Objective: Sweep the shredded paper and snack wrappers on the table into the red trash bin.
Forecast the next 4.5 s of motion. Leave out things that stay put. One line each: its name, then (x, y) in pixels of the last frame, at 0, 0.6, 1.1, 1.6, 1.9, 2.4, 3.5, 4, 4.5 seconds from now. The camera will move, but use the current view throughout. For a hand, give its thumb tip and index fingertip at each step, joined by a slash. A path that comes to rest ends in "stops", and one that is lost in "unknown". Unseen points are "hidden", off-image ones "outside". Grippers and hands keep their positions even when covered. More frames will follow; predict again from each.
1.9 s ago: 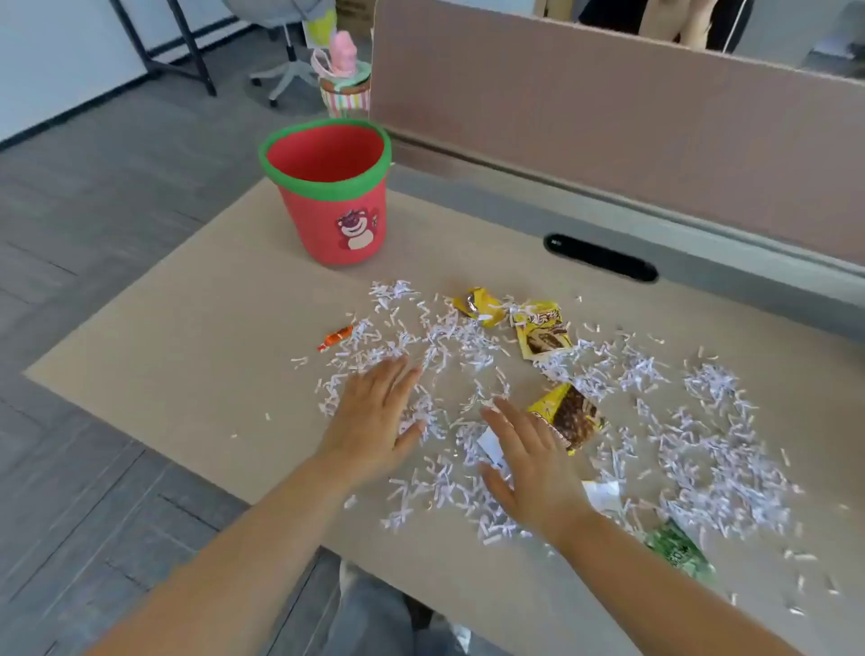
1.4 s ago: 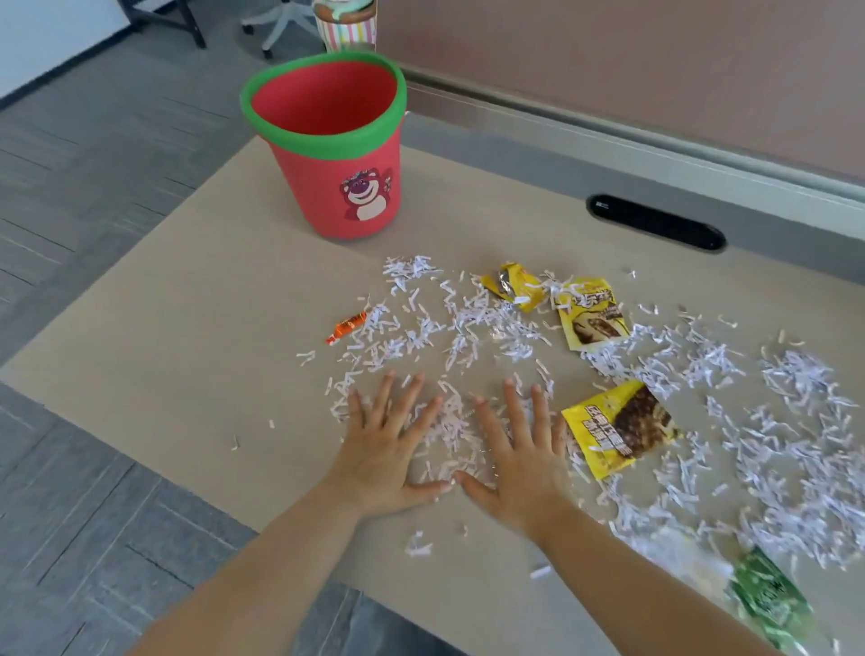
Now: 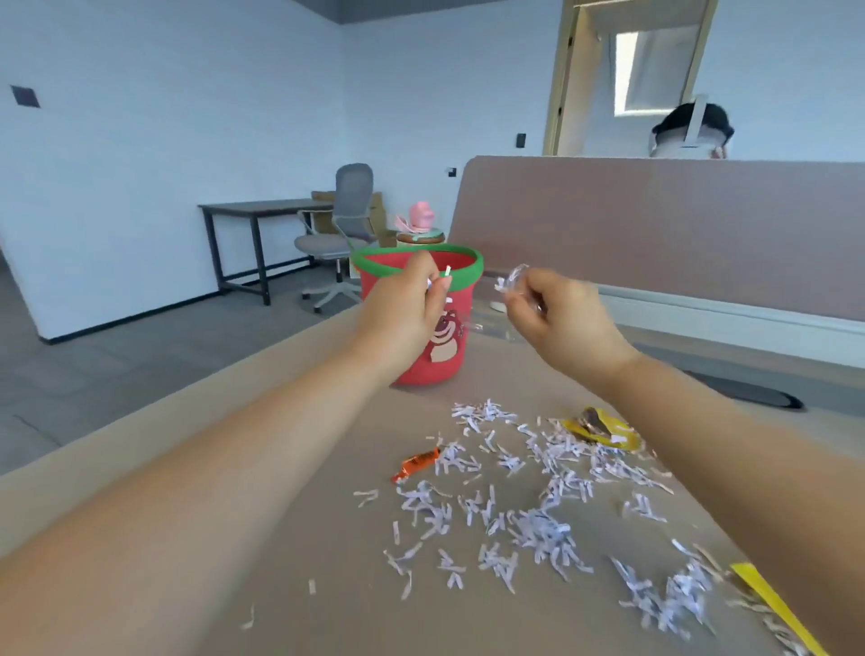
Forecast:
white shredded paper: (511, 281) (511, 221) (516, 213) (509, 212) (465, 179) (396, 255) (501, 476) stops
left hand: (446, 270)/(436, 285) (430, 211)/(419, 218) (455, 262)/(440, 264) (435, 242)/(414, 268) (394, 296)/(403, 282) (355, 304)/(351, 280) (355, 306)/(364, 267) (392, 424)/(400, 393) (402, 592)/(387, 503)
right hand: (509, 289)/(533, 315) (509, 218)/(525, 239) (512, 213)/(529, 232) (501, 211)/(518, 233) (457, 183)/(474, 203) (371, 238)/(389, 244) (411, 251)/(389, 248) (505, 382)/(490, 363) (565, 603)/(545, 557)

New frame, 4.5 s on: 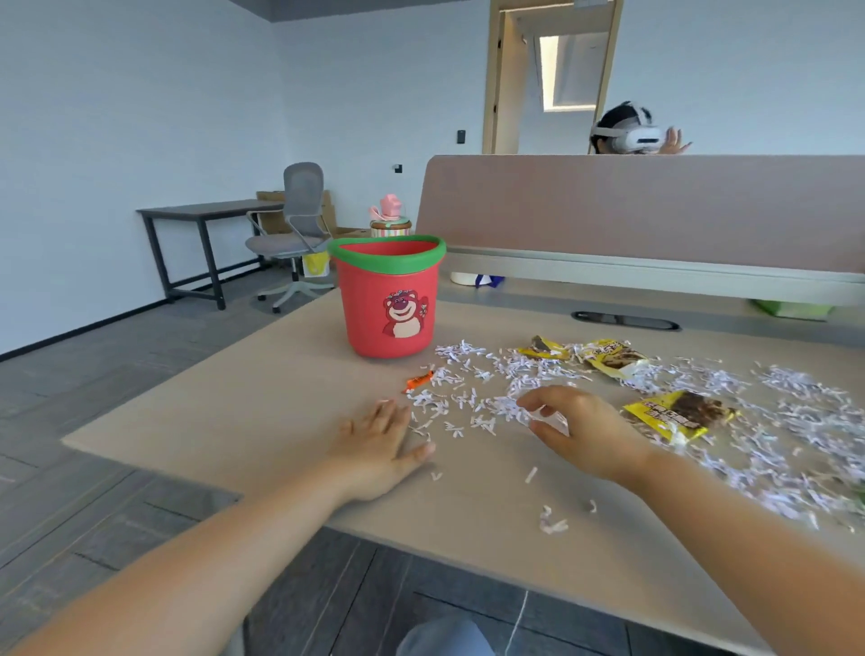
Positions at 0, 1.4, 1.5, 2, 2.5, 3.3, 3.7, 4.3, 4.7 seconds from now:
small yellow snack packet: (612, 358) (612, 358) (612, 358) (597, 356) (575, 398) stops
white shredded paper: (480, 390) (516, 379) (522, 381) (531, 389) (528, 379) (410, 192) (399, 253) (469, 199) (464, 199)
left hand: (428, 445)/(407, 403) (526, 405)/(518, 349) (529, 403)/(528, 355) (525, 385)/(520, 377) (524, 365)/(505, 374) (417, 185)/(404, 211) (428, 230)/(413, 243) (414, 234)/(419, 246) (399, 231)/(398, 246)
right hand: (529, 421)/(516, 404) (546, 405)/(563, 362) (543, 404)/(557, 364) (548, 387)/(555, 380) (549, 363)/(567, 375) (465, 157)/(473, 188) (461, 166)/(469, 192) (454, 172)/(460, 196) (443, 172)/(451, 197)

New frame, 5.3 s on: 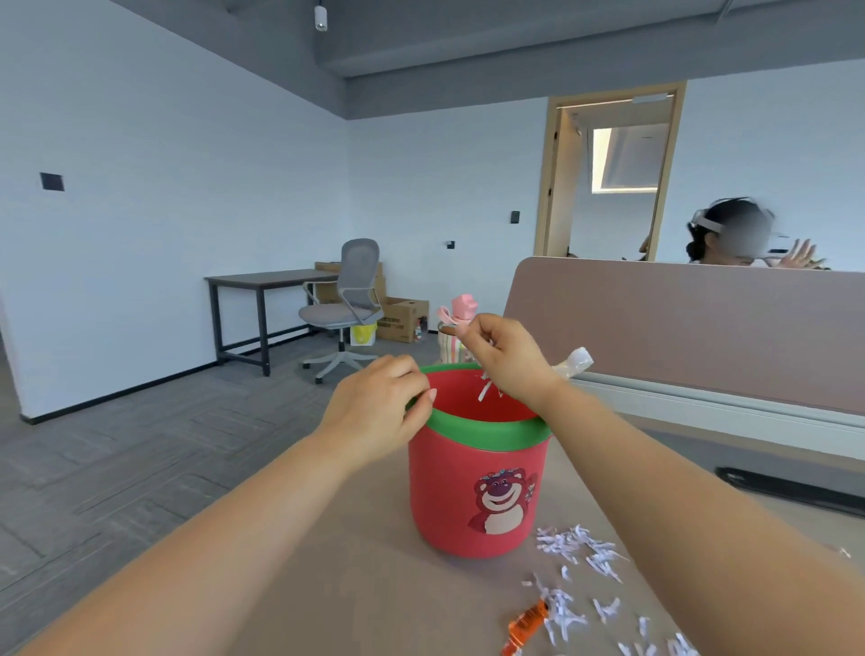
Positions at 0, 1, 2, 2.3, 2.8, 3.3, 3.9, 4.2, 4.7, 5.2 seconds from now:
small yellow snack packet: outside outside outside outside outside outside outside outside outside (844, 537)
white shredded paper: (488, 384) (477, 395) (622, 618) (622, 618) (622, 618) (622, 618) outside outside outside outside
left hand: (431, 386)/(423, 399) (428, 389)/(420, 402) (445, 398)/(444, 398) (475, 443)/(472, 451) outside/(557, 587) outside/(751, 594) outside outside outside outside/(861, 556)
right hand: (457, 324)/(476, 352) (453, 375)/(465, 395) (483, 356)/(491, 376) (549, 376)/(534, 371) (724, 640)/(702, 633) outside outside outside outside outside

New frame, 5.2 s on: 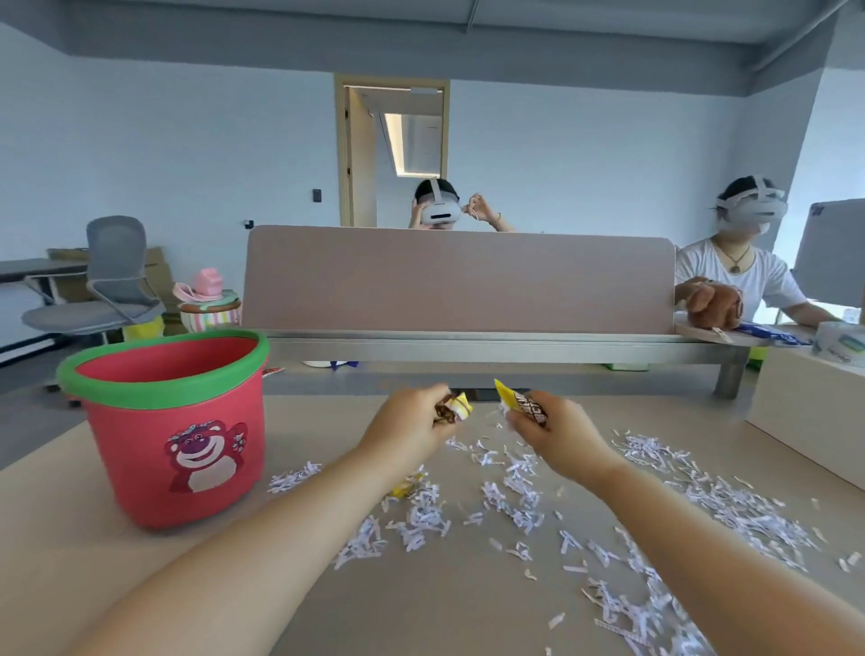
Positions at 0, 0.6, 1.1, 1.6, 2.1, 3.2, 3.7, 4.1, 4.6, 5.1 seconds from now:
crumpled yellow wrapper: (406, 486) (406, 486) (406, 486) (406, 486) (406, 486) (406, 486) (401, 476) (522, 503) (523, 489) (528, 486)
small yellow snack packet: (453, 407) (174, 278) (179, 348) hidden hidden hidden hidden hidden hidden hidden
large yellow and brown snack packet: (520, 402) (294, 268) (243, 276) (196, 284) (154, 358) hidden hidden hidden hidden hidden
white shredded paper: (500, 419) (281, 295) (222, 302) (178, 313) (158, 352) (369, 518) (369, 518) (568, 571) (552, 518) (541, 510)
left hand: (462, 415)/(449, 414) (200, 277)/(176, 297) (198, 362)/(194, 344) (130, 340)/(133, 350) (92, 352)/(99, 370) (307, 418)/(310, 422) (420, 545)/(406, 457) (539, 588)/(523, 481) (534, 522)/(506, 441) (517, 492)/(491, 488)
right hand: (510, 413)/(520, 428) (278, 275)/(292, 294) (223, 282)/(239, 301) (185, 292)/(191, 307) (137, 363)/(158, 321) (374, 395)/(361, 400) (553, 499)/(537, 496) (597, 636)/(590, 518) (564, 514)/(583, 482) (565, 496)/(588, 511)

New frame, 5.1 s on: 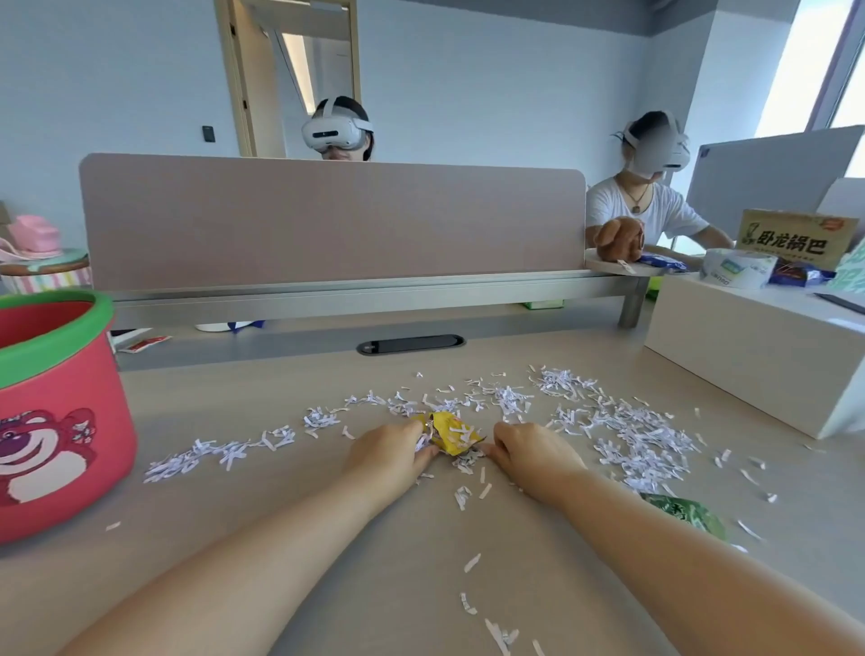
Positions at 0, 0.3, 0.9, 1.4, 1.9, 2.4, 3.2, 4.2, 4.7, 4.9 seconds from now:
white shredded paper: (459, 456) (398, 424) outside (70, 223) (25, 263) outside (537, 426) stops
left hand: (438, 440)/(411, 440) (405, 416)/(383, 436) outside outside/(3, 323) outside outside outside (286, 456)/(244, 412) (380, 441)/(354, 398) (448, 452)/(427, 402)
right hand: (485, 438)/(507, 448) (443, 394)/(466, 414) (148, 245)/(173, 283) (27, 196)/(68, 236) outside outside outside (417, 429)/(404, 424) (489, 432)/(500, 401) (522, 432)/(533, 399)

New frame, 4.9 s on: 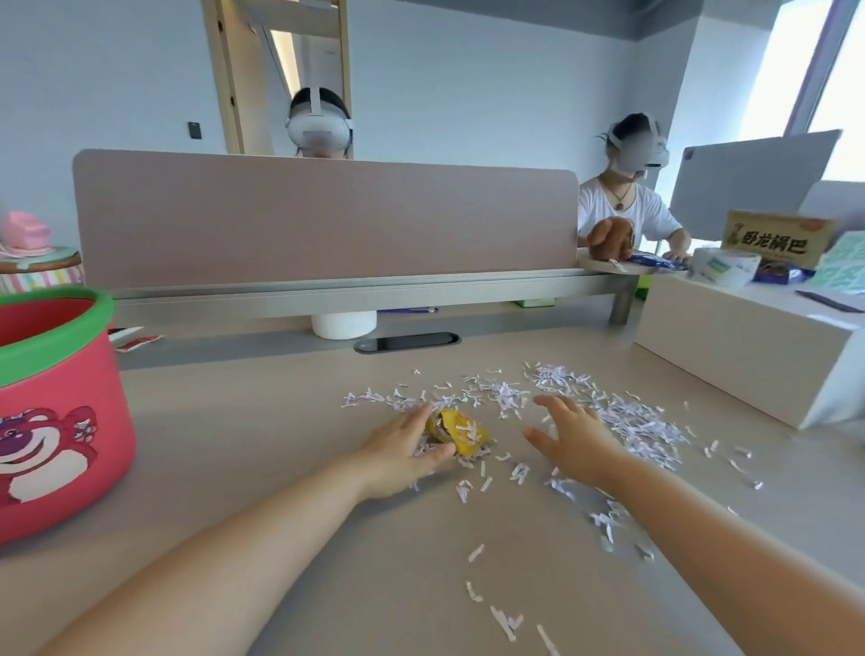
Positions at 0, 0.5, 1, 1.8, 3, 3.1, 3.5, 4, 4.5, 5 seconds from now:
crumpled yellow wrapper: (457, 431) (515, 456) (502, 430) (502, 415) (9, 263) outside hidden hidden hidden hidden
green snack wrapper: (679, 503) (673, 508) (619, 453) (564, 429) (104, 228) (99, 224) (62, 233) (59, 246) outside outside
white shredded paper: (554, 419) (607, 451) (572, 431) (537, 439) (82, 238) (76, 230) (13, 233) (7, 246) outside outside
left hand: (452, 448)/(429, 399) (551, 526)/(533, 448) (544, 458)/(520, 426) (530, 426)/(498, 426) (45, 265)/(16, 277) (49, 296)/(31, 308) (2, 291)/outside outside outside outside
right hand: (523, 427)/(533, 395) (643, 497)/(637, 429) (594, 480)/(602, 407) (563, 439)/(554, 422) (70, 230)/(91, 242) (65, 226)/(87, 238) (33, 238)/(49, 244) (32, 252)/(51, 259) outside outside

